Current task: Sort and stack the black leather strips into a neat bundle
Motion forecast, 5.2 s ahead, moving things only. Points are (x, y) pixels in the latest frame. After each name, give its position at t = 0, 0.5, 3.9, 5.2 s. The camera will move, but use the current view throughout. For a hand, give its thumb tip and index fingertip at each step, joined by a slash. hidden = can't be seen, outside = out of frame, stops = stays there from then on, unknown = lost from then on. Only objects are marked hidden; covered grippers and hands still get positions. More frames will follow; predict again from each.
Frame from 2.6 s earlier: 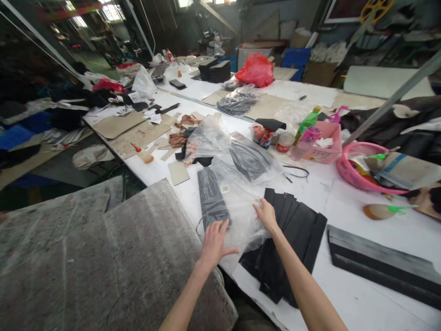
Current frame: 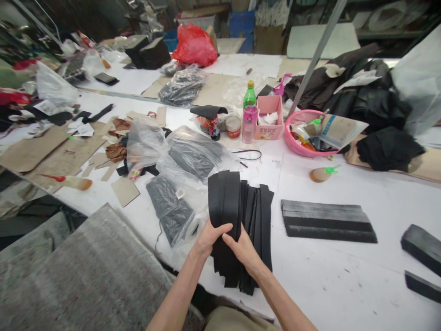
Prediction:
clear plastic bag of black strips: (176, 208) (176, 208) (178, 217) (180, 207)
bundle of black leather strips: (226, 223) (239, 241) (180, 211) hidden
bundle of black leather strips: (257, 234) (257, 234) (257, 234) (242, 237)
right hand: (225, 234)/(228, 216) (239, 229)/(240, 221) (189, 208)/(178, 204) (253, 228)/(261, 229)

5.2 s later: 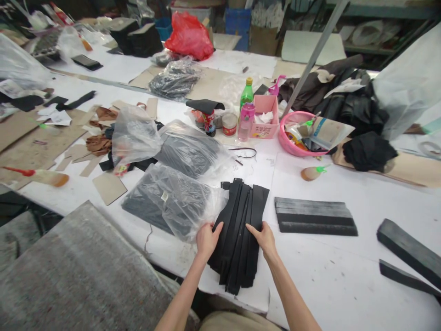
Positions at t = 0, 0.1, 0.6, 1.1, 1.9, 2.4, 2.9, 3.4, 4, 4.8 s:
bundle of black leather strips: (240, 234) (240, 234) (243, 234) (242, 233) (253, 241) (249, 244) (245, 240) (247, 239) (240, 248) (332, 308)
left hand: (220, 223)/(215, 227) (222, 224)/(216, 226) (228, 234)/(225, 223) (228, 233)/(226, 224) (253, 235)/(252, 222) (250, 242)/(247, 222) (252, 237)/(248, 221) (242, 232)/(245, 219) (239, 238)/(238, 224) (309, 306)/(310, 262)
right hand: (248, 225)/(256, 226) (248, 224)/(255, 225) (245, 223)/(249, 223) (239, 222)/(244, 215) (252, 251)/(252, 234) (244, 250)/(250, 234) (240, 249)/(243, 233) (243, 251)/(243, 241) (242, 246)/(239, 230) unknown

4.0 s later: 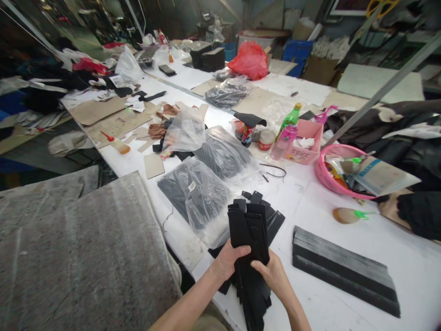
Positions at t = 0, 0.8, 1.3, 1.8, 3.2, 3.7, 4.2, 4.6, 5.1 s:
bundle of black leather strips: (249, 260) outside (315, 283) (260, 282) (255, 281) (254, 288) (266, 284) (265, 276) (255, 286)
left hand: (251, 250)/(252, 236) outside/(328, 304) (318, 316)/(315, 284) (259, 245)/(259, 246) (258, 267)/(260, 268) (259, 267)/(260, 270) (277, 285)/(272, 267) (275, 279)/(276, 268) (218, 237)/(222, 228)

